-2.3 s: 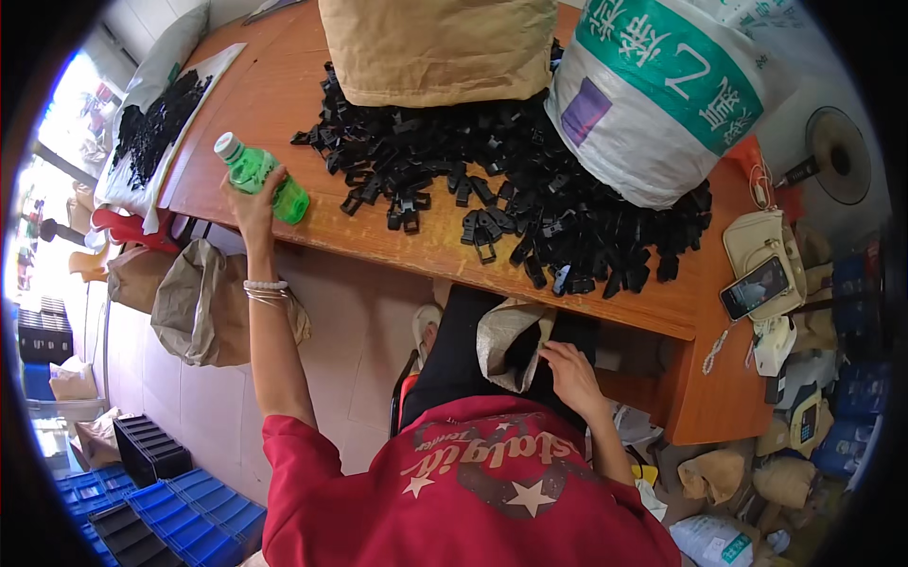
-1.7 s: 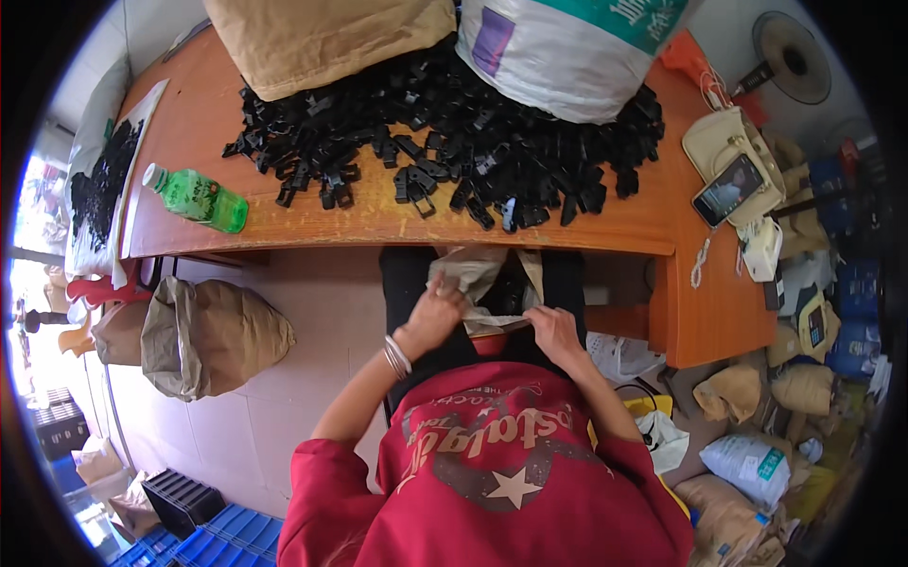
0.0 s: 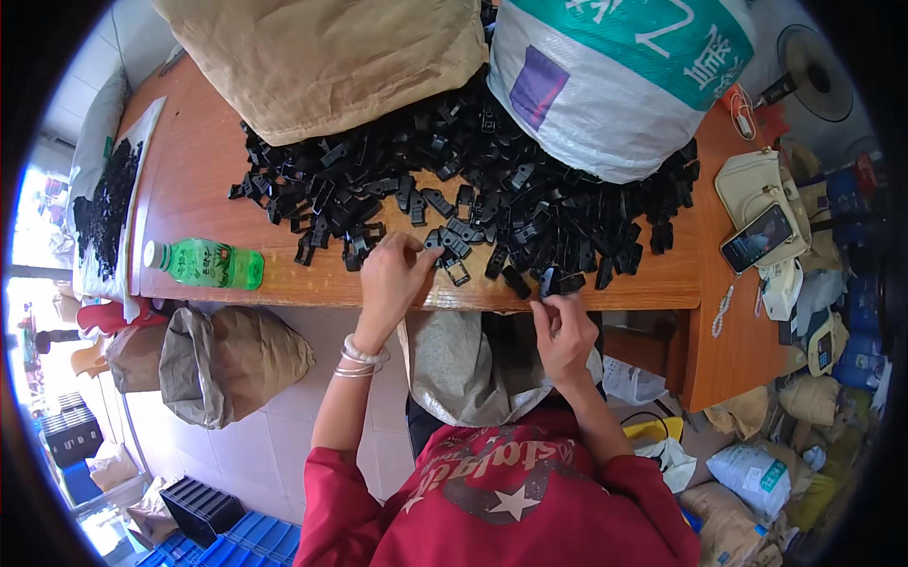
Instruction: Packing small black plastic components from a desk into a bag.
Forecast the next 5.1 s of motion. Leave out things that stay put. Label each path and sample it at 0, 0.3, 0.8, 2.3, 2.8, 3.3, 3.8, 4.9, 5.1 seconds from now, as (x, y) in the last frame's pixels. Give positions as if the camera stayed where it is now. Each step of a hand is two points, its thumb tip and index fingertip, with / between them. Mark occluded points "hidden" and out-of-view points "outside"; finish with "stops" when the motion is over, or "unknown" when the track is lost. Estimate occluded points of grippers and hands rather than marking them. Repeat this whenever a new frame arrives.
black plastic buckle frame: (433, 241) (424, 241) (470, 322) hidden hidden hidden hidden hidden hidden
black plastic buckle lever: (516, 282) (512, 284) (507, 315) hidden hidden hidden hidden hidden hidden
black plastic buckle frame: (454, 269) (454, 269) (454, 269) (471, 310) (486, 329) hidden hidden hidden hidden
black plastic buckle lever: hidden hidden hidden (526, 300) (515, 323) hidden hidden hidden hidden
black plastic buckle frame: hidden hidden hidden (455, 243) (455, 243) (459, 243) (441, 270) hidden hidden
black plastic buckle lever: hidden hidden hidden (567, 280) (567, 280) (567, 280) (551, 290) hidden hidden
left hand: (435, 249)/(412, 254) (429, 248)/(415, 260) (467, 332)/(455, 303) (472, 323)/(466, 299) (496, 345)/(497, 316) (449, 253)/(456, 231) (452, 286)/(438, 274) (476, 258)/(470, 234) (472, 243)/(451, 229)
right hand: (531, 305)/(545, 302) (516, 299)/(527, 287) (511, 324)/(517, 303) (527, 313)/(537, 301) (510, 337)/(506, 320) (570, 305)/(569, 289) (552, 301)/(553, 283) (509, 296)/(499, 275) (501, 275)/(491, 253)

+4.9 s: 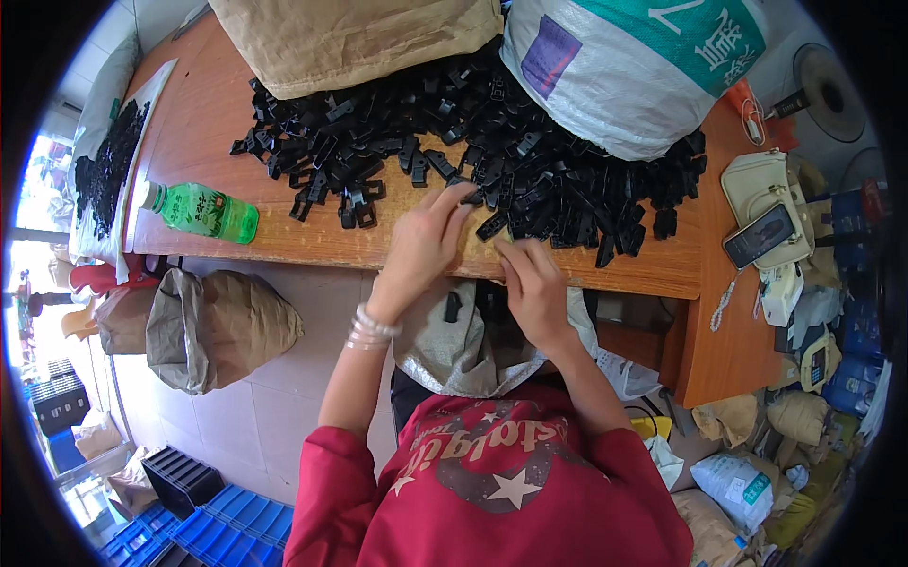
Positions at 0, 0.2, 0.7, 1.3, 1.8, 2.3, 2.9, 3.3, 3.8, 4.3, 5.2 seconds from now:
black plastic buckle frame: (467, 194) (458, 198) (458, 254) (474, 273) hidden hidden hidden hidden hidden hidden hidden
black plastic buckle lever: (491, 225) (488, 227) (487, 258) (489, 275) hidden hidden hidden hidden hidden hidden hidden
black plastic buckle frame: hidden hidden hidden hidden hidden (427, 186) (475, 246) (496, 259) (493, 279) hidden hidden
black plastic buckle lever: hidden hidden hidden hidden hidden hidden (520, 215) (518, 254) (512, 281) hidden hidden
black plastic buckle frame: hidden hidden hidden hidden hidden hidden hidden hidden hidden (369, 216) (477, 272)
left hand: (478, 221)/(473, 197) (474, 209)/(453, 193) (443, 247)/(456, 239) (477, 284)/(476, 258) (484, 256)/(470, 235) (435, 194)/(417, 200) (475, 251)/(475, 230) (498, 278)/(495, 249) (504, 289)/(506, 262) (442, 251)/(422, 231) (472, 284)/(465, 257)
right hand: (508, 266)/(500, 243) (501, 244)/(493, 220) (489, 270)/(497, 248) (501, 282)/(496, 262) (510, 301)/(509, 284) (539, 207)/(532, 188) (532, 216)/(526, 195) (518, 263)/(528, 246) (518, 288)/(522, 263) (523, 304)/(523, 286) (526, 260)/(524, 245)

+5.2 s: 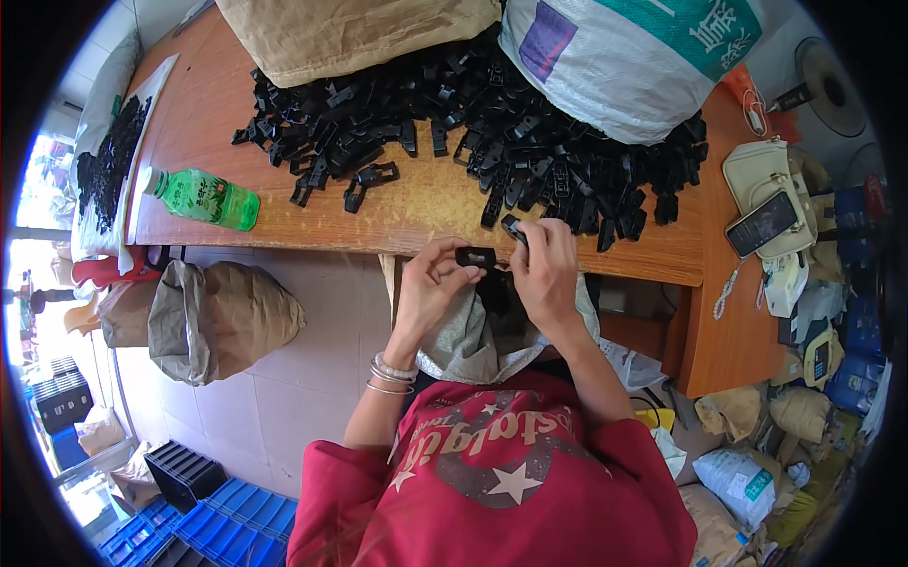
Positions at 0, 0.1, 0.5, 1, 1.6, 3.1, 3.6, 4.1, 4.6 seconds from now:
black plastic buckle frame: (475, 257) (478, 261) (490, 270) (490, 280) (494, 282) hidden hidden hidden hidden
black plastic buckle lever: (515, 230) (516, 234) (510, 267) (504, 283) (513, 280) hidden hidden hidden hidden
black plastic buckle frame: (355, 196) (355, 196) (355, 196) (355, 196) (355, 196) (414, 227) (477, 275) hidden hidden
black plastic buckle lever: hidden hidden (545, 224) (545, 224) (545, 224) (537, 237) (505, 276) hidden hidden
black plastic buckle frame: (379, 174) (379, 174) (379, 174) (379, 174) (379, 174) (379, 174) (379, 174) (369, 186) (423, 240)
black plastic buckle lever: (491, 210) (491, 210) (491, 210) (491, 210) (491, 210) (491, 210) (491, 210) (491, 210) (476, 225)
left hand: (471, 269)/(464, 242) (474, 274)/(470, 246) (490, 287)/(489, 255) (492, 295)/(493, 266) (491, 295)/(490, 262) (427, 244)/(417, 217) (486, 286)/(488, 260) (384, 201)/(371, 178) (447, 258)/(442, 228)
right hand: (524, 244)/(522, 228) (527, 247)/(523, 233) (528, 269)/(522, 252) (517, 291)/(514, 280) (509, 296)/(517, 259) (537, 258)/(545, 244) (508, 288)/(504, 269) (504, 252)/(497, 238) (483, 241)/(485, 216)

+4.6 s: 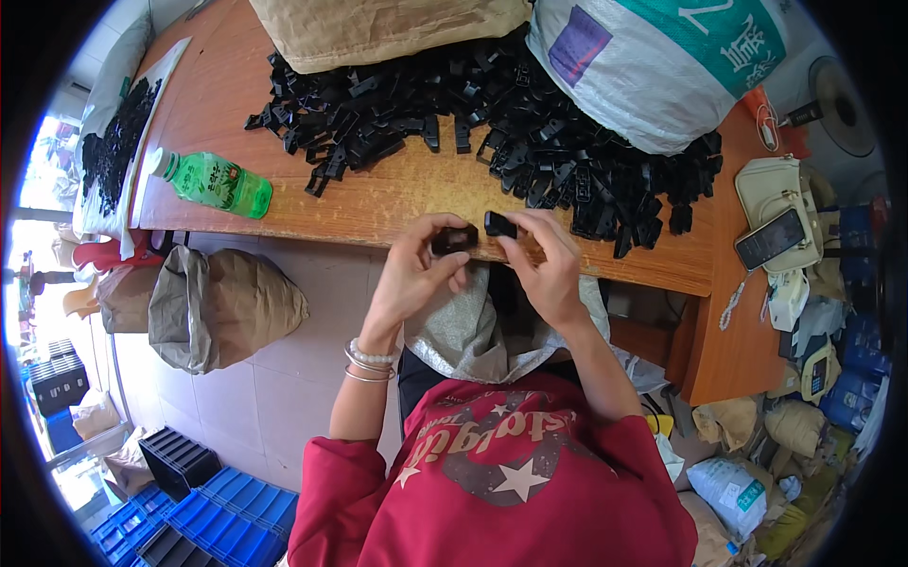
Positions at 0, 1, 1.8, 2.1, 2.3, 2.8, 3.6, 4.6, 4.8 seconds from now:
large brown paper sack: (386, 28) (386, 28) outside outside outside outside (373, 19) stops
left hand: (468, 257)/(464, 227) (278, 85)/(282, 80) (308, 65)/(304, 63) (336, 85)/(319, 84) (369, 79)/(342, 82) (352, 102)/(329, 96) (410, 128)/(392, 105) (371, 227)/(352, 195) (415, 295)/(399, 273)
right hand: (505, 242)/(509, 217) (494, 268)/(495, 247) (422, 37)/(396, 57) (419, 52)/(399, 58) (462, 46)/(439, 49) (488, 60)/(464, 64) (427, 251)/(409, 233) (431, 252)/(412, 233) (459, 282)/(449, 261)

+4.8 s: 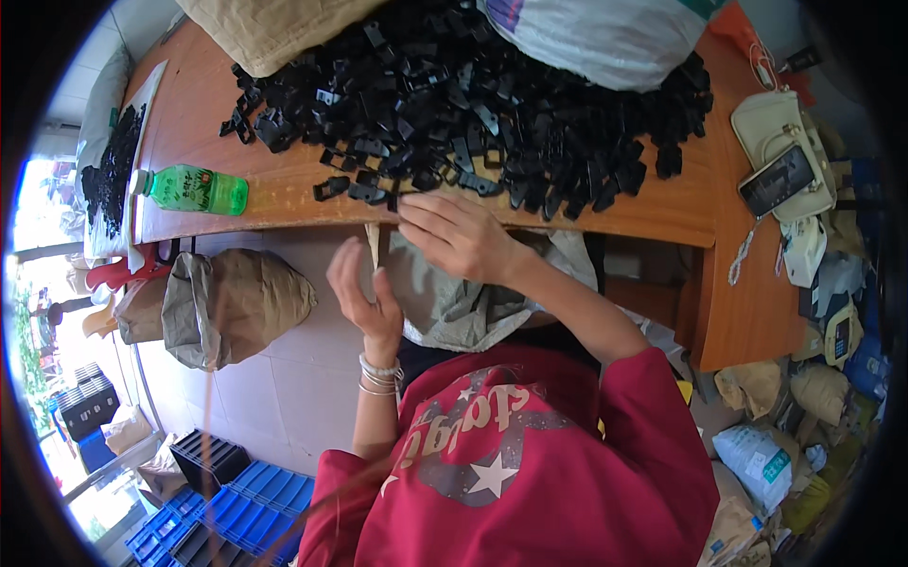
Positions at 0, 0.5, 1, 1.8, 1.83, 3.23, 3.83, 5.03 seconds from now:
small open woven sack: (482, 293) (482, 289) (476, 291) (462, 310) (462, 309) (470, 282) stops
black plastic buckle frame: hidden hidden hidden hidden hidden (463, 256) (414, 317) (501, 332)
left hand: (381, 265)/(363, 245) (490, 319)/(485, 301) (463, 319)/(430, 303) (477, 343)/(449, 318) (478, 343)/(452, 315) (450, 263)/(457, 226) (425, 327)/(419, 297) (508, 344)/(500, 301)
right hand: (425, 248)/(410, 228) (543, 330)/(554, 315) (555, 287)/(562, 245) (492, 270)/(490, 268) (488, 265)/(486, 263) (493, 252)/(484, 247) (502, 291)/(485, 275) (511, 339)/(513, 302)

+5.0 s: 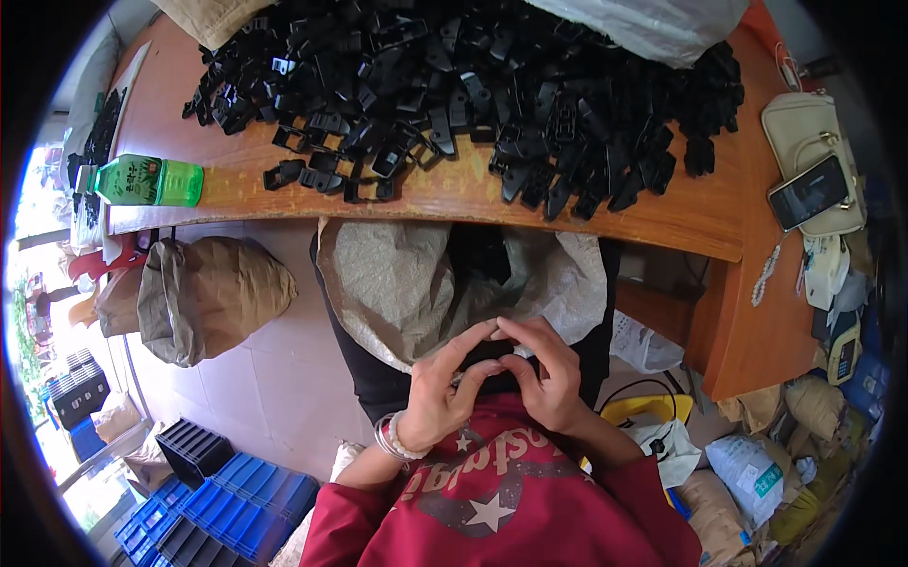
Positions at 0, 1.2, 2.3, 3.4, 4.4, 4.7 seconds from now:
black plastic buckle frame: (373, 190) (373, 190) (385, 208) (453, 277) hidden hidden
black plastic buckle lever: hidden (514, 180) (515, 180) (473, 274) hidden hidden
black plastic buckle frame: hidden (424, 149) (424, 149) (424, 149) (420, 203) (419, 226)
left hand: (495, 367)/(488, 316) (484, 292)/(481, 246) (402, 231)/(392, 213) (476, 299)/(470, 253) (429, 228)/(423, 196) (437, 242)/(419, 208)
right hand: (499, 362)/(502, 319) (512, 270)/(510, 250) (537, 194)/(515, 170) (479, 295)/(485, 263) (501, 177)/(491, 153) (517, 182)/(500, 164)

